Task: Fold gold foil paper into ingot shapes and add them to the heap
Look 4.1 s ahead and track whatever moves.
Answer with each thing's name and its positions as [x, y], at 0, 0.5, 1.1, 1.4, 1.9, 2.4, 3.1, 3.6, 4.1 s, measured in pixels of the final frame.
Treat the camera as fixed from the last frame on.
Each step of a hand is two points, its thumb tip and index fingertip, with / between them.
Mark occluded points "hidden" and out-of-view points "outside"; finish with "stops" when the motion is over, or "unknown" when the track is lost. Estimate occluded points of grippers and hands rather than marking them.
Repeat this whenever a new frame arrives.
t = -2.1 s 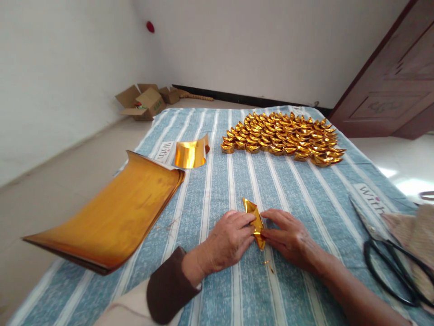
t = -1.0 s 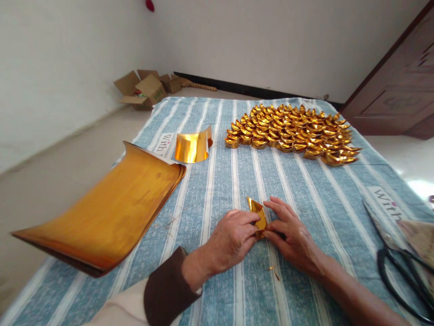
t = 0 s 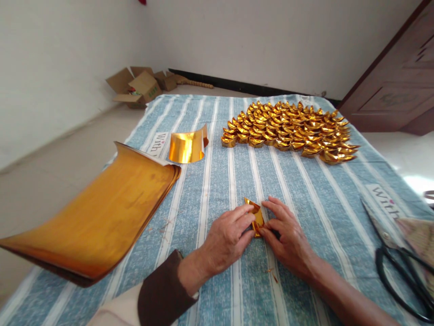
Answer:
left hand: [255, 229]/[259, 221] [256, 230]/[259, 229] [252, 237]/[261, 230] [253, 239]/[262, 230] [252, 241]/[259, 229] [253, 241]/[260, 229] [255, 240]/[260, 231] [255, 239]/[260, 231] [255, 240]/[261, 223]

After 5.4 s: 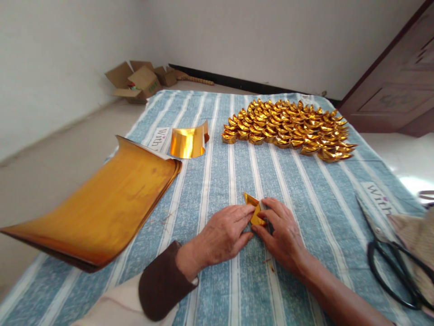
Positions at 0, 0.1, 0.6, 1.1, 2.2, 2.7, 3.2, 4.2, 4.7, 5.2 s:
small folded gold foil piece: [255, 211] [255, 211] [255, 212] [256, 211] [256, 212] [254, 212] [253, 210] [245, 213] [245, 204] [248, 205]
left hand: [252, 232]/[260, 216] [252, 233]/[260, 215] [253, 232]/[260, 214] [258, 226]/[260, 216] [259, 224]/[257, 218] [258, 224]/[256, 219] [244, 214]/[247, 201] [246, 209]/[246, 218] [242, 204]/[246, 207] [252, 210]/[253, 213]
right hand: [257, 222]/[256, 220] [257, 221]/[256, 220] [257, 222]/[257, 217] [262, 222]/[258, 223] [261, 220]/[265, 225] [260, 220]/[259, 220] [258, 218]/[259, 222] [249, 234]/[250, 240] [252, 221]/[250, 224] [253, 214]/[253, 222]

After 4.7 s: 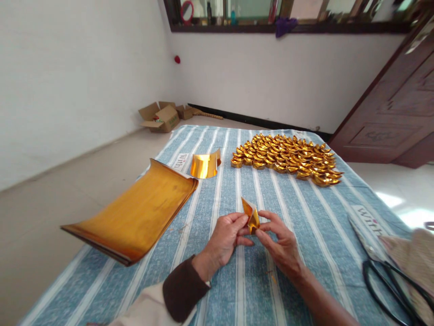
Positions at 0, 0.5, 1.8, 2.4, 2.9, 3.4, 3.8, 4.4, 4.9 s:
small folded gold foil piece: [252, 216] [254, 217] [258, 231] [253, 235] [253, 233] [253, 228] stops
left hand: [249, 217]/[252, 220] [257, 220]/[258, 224] [255, 228]/[261, 228] [251, 236]/[260, 236] [254, 235]/[258, 236] [250, 235]/[255, 231] [249, 235]/[255, 229] [246, 231]/[255, 224] [248, 230]/[254, 225]
right hand: [257, 231]/[255, 234] [258, 225]/[258, 233] [263, 231]/[253, 233] [257, 242]/[251, 244] [256, 240]/[251, 241] [256, 236]/[254, 240] [255, 232]/[255, 240] [255, 232]/[256, 238] [256, 231]/[256, 237]

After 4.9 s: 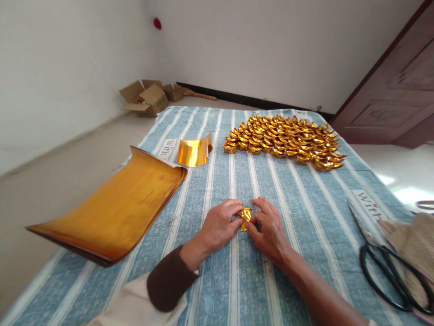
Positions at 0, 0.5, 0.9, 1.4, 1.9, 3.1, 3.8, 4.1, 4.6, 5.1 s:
small folded gold foil piece: [245, 219] [245, 218] [244, 217] [235, 207] [230, 203] stops
left hand: [241, 220]/[248, 215] [242, 219]/[245, 218] [241, 221]/[241, 219] [236, 210]/[233, 206] [231, 201]/[228, 203] [232, 203]/[231, 203] [232, 205]/[231, 203] [234, 206]/[230, 203] [233, 207]/[226, 204] [228, 204]/[223, 201]
right hand: [250, 221]/[250, 227] [249, 220]/[249, 226] [247, 221]/[248, 227] [237, 214]/[241, 220] [233, 208]/[236, 216] [233, 207]/[236, 215] [231, 208]/[235, 215] [230, 209]/[235, 213] [230, 209]/[236, 205] [233, 205]/[235, 212]

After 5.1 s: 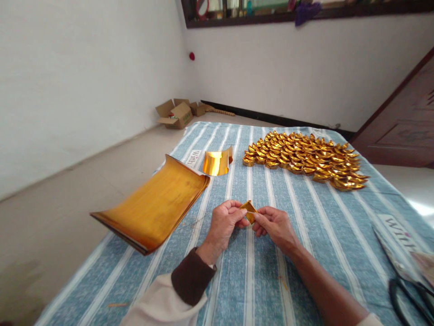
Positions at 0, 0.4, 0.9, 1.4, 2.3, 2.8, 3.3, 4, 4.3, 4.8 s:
right hand: [253, 212]/[253, 220] [253, 211]/[255, 219] [250, 215]/[251, 220] [249, 216]/[251, 225] [250, 216]/[253, 223] [252, 213]/[254, 221] [249, 218]/[252, 224] [254, 218]/[251, 207] stops

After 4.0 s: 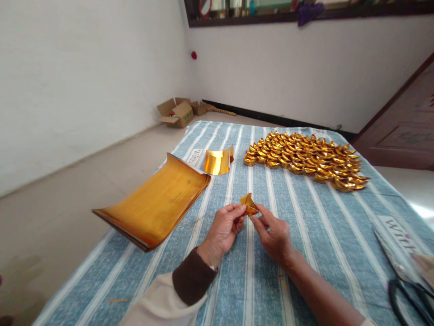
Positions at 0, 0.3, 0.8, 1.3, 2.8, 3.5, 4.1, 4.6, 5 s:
right hand: [254, 217]/[252, 206] [254, 218]/[251, 206] [254, 219]/[250, 207] [255, 217]/[250, 207] [258, 217]/[251, 214] [255, 218]/[250, 207] [255, 219]/[250, 204] [256, 217]/[250, 209] [257, 218]/[250, 217]

